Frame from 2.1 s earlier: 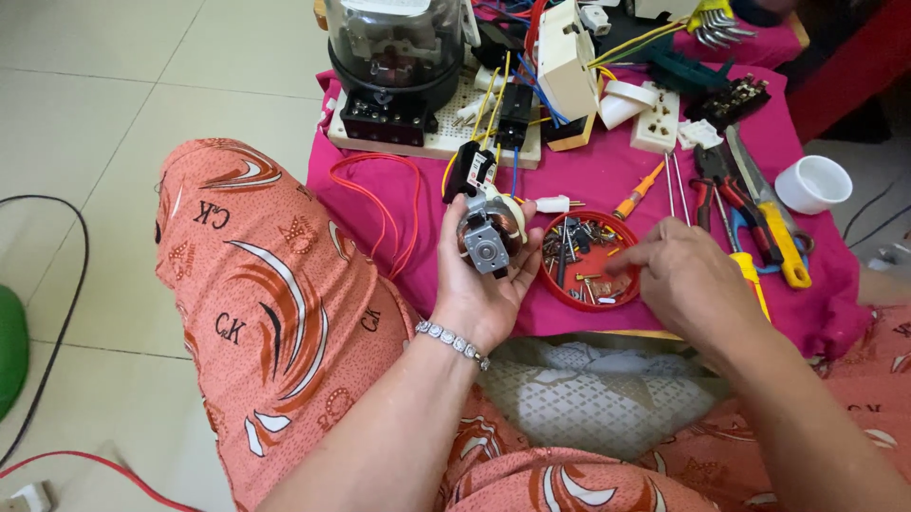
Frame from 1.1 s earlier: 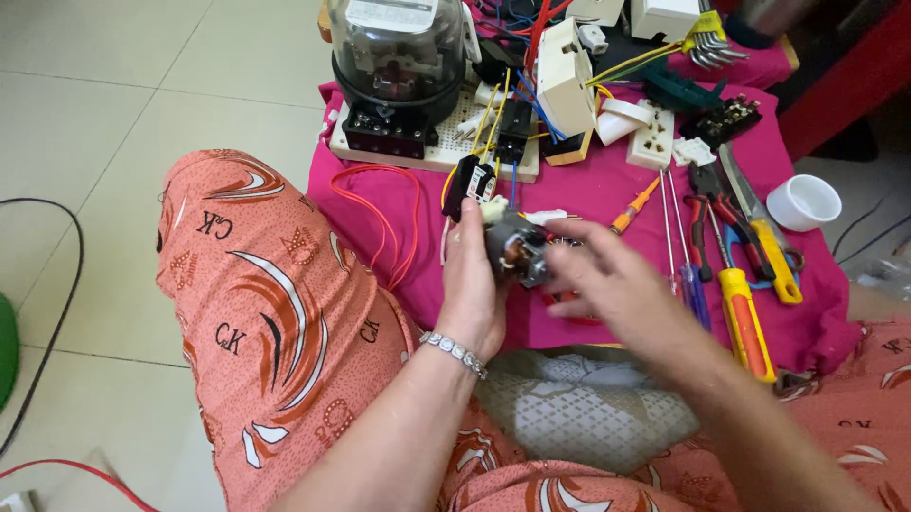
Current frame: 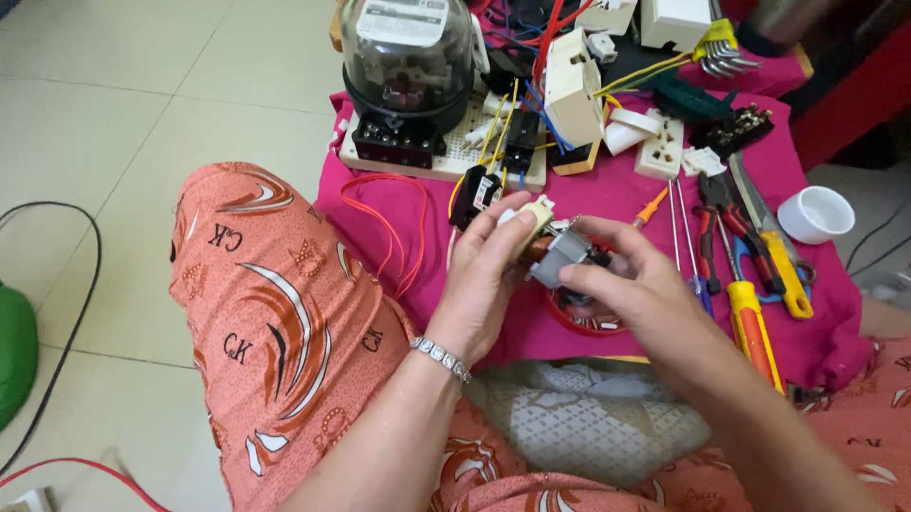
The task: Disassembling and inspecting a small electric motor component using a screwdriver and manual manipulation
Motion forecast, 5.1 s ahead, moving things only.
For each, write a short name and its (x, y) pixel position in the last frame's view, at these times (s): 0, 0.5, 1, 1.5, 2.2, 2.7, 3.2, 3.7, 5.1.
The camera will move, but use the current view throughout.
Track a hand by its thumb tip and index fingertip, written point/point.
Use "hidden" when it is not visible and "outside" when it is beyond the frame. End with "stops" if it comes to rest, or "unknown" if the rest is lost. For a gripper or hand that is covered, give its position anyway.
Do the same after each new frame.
small electric motor: (561, 256) (562, 261) (511, 218) (516, 210) (488, 223) (481, 223) (457, 224) (460, 226) (468, 228)
round cream plastic motor cap: (528, 215) (562, 313) (516, 250) (526, 236) (495, 250) (489, 250) (467, 251) (471, 252) (480, 253)
long red-handled screwdriver: (678, 265) (678, 265) (668, 265) (704, 301) (658, 268) (653, 288) (560, 279) (534, 279) (573, 262)
left hand: (536, 217)/(528, 194) (576, 269)/(579, 244) (491, 207)/(517, 212) (499, 202)/(530, 209) (470, 212)/(496, 227) (459, 213)/(480, 214) (434, 218)/(460, 228) (437, 215)/(465, 224) (451, 216)/(454, 233)
right hand: (559, 279)/(578, 227) (597, 247)/(596, 229) (657, 296)/(683, 296) (717, 320)/(689, 312) (623, 299)/(630, 283) (628, 317)/(633, 307) (563, 321)/(553, 298) (546, 322)/(532, 305) (586, 310)/(568, 293)

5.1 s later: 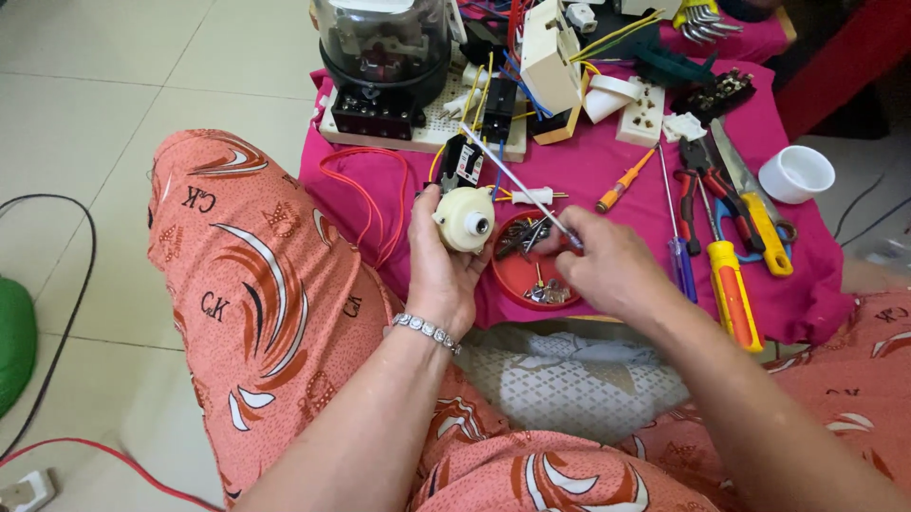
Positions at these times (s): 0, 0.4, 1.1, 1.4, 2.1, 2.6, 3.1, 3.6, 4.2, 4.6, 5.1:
small electric motor: (453, 193) (454, 194) (456, 196) (451, 205) (448, 205) (446, 207) (450, 213) (456, 219) (452, 226) stops
round cream plastic motor cap: (465, 219) (467, 220) (469, 222) (477, 222) (480, 221) (480, 221) (483, 234) (490, 243) (486, 251) stops
long red-handled screwdriver: (557, 223) (554, 233) (600, 217) (593, 235) (623, 225) (657, 328) (638, 320) (633, 343) (631, 342) (627, 329) (627, 342)
left hand: (434, 180)/(440, 201) (437, 181)/(439, 201) (442, 176)/(437, 196) (453, 180)/(438, 197) (459, 177)/(442, 196) (453, 191)/(443, 195) (463, 200)/(449, 199) (476, 210)/(459, 201) (476, 219)/(450, 210) (474, 222)/(445, 211) (470, 218)/(440, 210)
right hand: (572, 273)/(554, 257) (566, 277)/(551, 264) (604, 265)/(588, 253) (602, 277)/(593, 261) (631, 273)/(614, 253) (664, 365)/(636, 312) (651, 352)/(626, 307) (669, 365)/(611, 326) (642, 364)/(626, 335) (646, 374)/(628, 313) (644, 393)/(616, 324)

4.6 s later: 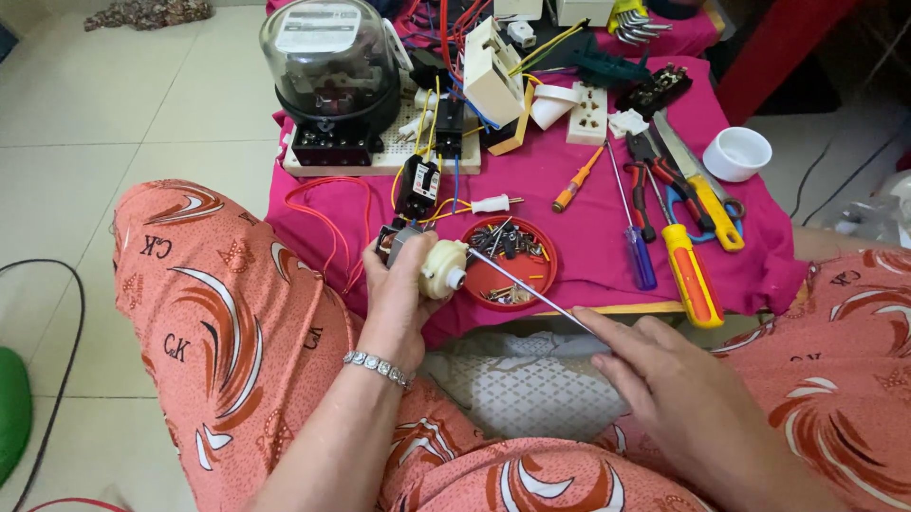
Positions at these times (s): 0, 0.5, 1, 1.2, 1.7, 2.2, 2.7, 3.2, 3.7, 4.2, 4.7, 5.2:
long red-handled screwdriver: (584, 326) (588, 338) (591, 334) (594, 353) (608, 351) (603, 343) (613, 354) (591, 345) (590, 337) (589, 288) (559, 322) (544, 346)
left hand: (426, 238)/(404, 231) (421, 235)/(399, 231) (431, 237)/(405, 230) (432, 237)/(412, 234) (434, 247)/(406, 245) (428, 243)/(405, 242) (439, 247)/(410, 245) (438, 248)/(405, 243) (438, 248)/(405, 244) (441, 239)/(402, 244) (409, 225)/(387, 241) (406, 230)/(394, 231)
right hand: (604, 367)/(584, 310) (607, 386)/(577, 322) (607, 375)/(587, 328) (615, 368)/(589, 343) (639, 368)/(595, 346) (615, 382)/(592, 338) (605, 387)/(586, 343) (598, 350)/(574, 361) (584, 346)/(579, 349) (568, 295)/(564, 305) (559, 323)/(530, 317) (544, 343)/(511, 340)

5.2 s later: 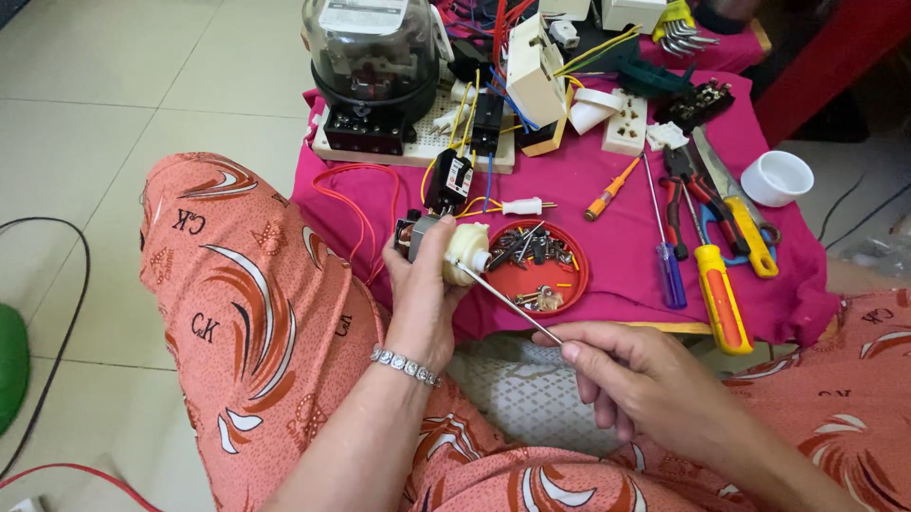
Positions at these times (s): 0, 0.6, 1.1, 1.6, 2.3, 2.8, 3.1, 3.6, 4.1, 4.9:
small electric motor: (426, 239) (434, 229) (436, 228) (449, 235) (449, 233) (457, 225) (461, 226) (462, 225) (464, 224) (455, 219)
round cream plastic motor cap: (467, 253) (476, 249) (478, 249) (490, 258) (491, 251) (498, 235) (500, 234) (503, 234) (505, 231) (500, 222)
long red-handled screwdriver: (574, 354) (591, 379) (580, 354) (602, 323) (602, 312) (610, 298) (605, 296) (593, 293) (631, 333) (626, 319)
left hand: (443, 224)/(424, 224) (455, 218)/(417, 205) (459, 218)/(415, 205) (503, 226)/(424, 215) (490, 235)/(424, 212) (516, 236)/(426, 195) (518, 237)/(426, 196) (521, 239)/(430, 196) (525, 240)/(431, 192) (513, 225)/(419, 189)
right hand: (575, 352)/(539, 345) (578, 354)/(529, 359) (572, 352)/(534, 344) (595, 320)/(568, 327) (575, 310)/(564, 312) (588, 289)/(574, 301) (574, 300)/(562, 285) (562, 286)/(547, 282) (558, 260)/(557, 287) (554, 274)/(552, 275)

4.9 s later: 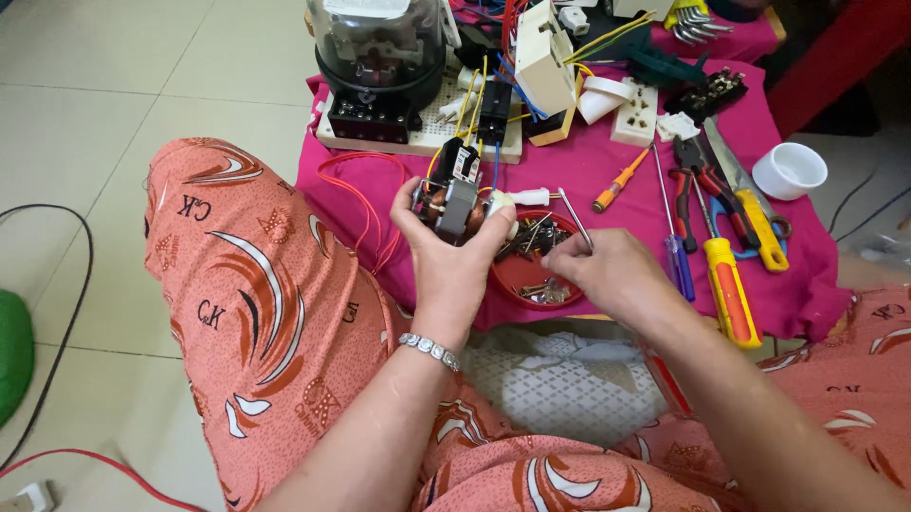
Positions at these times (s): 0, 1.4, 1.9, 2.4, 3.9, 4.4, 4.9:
small electric motor: (455, 210) (425, 182) (446, 183) (449, 195) (440, 200) (442, 204) (449, 212)
round cream plastic motor cap: (501, 213) (440, 210) (473, 200) (467, 213) (467, 228) (471, 232) (480, 243)
long red-handled screwdriver: (628, 311) (594, 299) (618, 307) (626, 314) (613, 336) (613, 348) (607, 354)
left hand: (515, 216)/(419, 180) (401, 169)/(441, 174) (431, 182)/(465, 177) (431, 183)/(452, 178) (452, 195)/(464, 196) (458, 203)/(459, 198) (471, 216)/(462, 204)
right hand: (555, 266)/(553, 267) (588, 326)/(562, 283) (617, 341)/(595, 298) (625, 344)/(603, 292) (641, 351)/(587, 326) (631, 354)/(580, 357) (613, 362)/(583, 363)

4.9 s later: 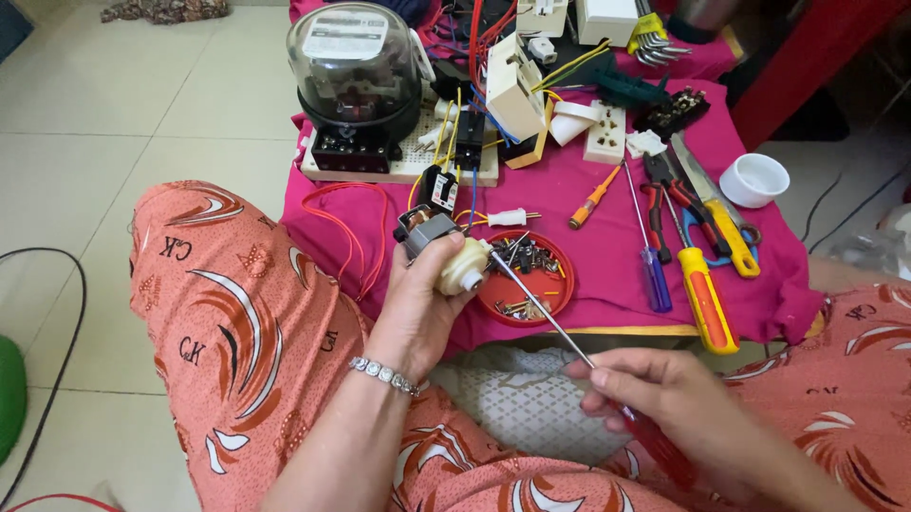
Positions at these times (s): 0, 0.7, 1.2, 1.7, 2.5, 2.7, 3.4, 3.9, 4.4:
round cream plastic motor cap: (464, 266) (468, 267) (469, 272) (468, 272) (480, 279) (480, 276) (460, 266) (488, 267) (492, 284)
long red-handled screwdriver: (595, 370) (594, 368) (601, 365) (619, 355) (559, 263) (538, 252) (574, 279) (544, 292) (557, 306)
left hand: (452, 240)/(446, 228) (459, 242)/(448, 230) (462, 246)/(448, 233) (462, 244)/(444, 233) (485, 251)/(445, 236) (484, 249)/(444, 236) (454, 229)/(424, 233) (485, 236)/(439, 215) (427, 217)/(415, 221)
right hand: (600, 377)/(572, 379) (589, 356)/(560, 360) (587, 345)/(560, 354) (596, 337)/(586, 344) (512, 282)/(515, 273) (507, 280)/(519, 276) (544, 295)/(537, 290) (484, 263)/(486, 264) (499, 288)/(493, 268)

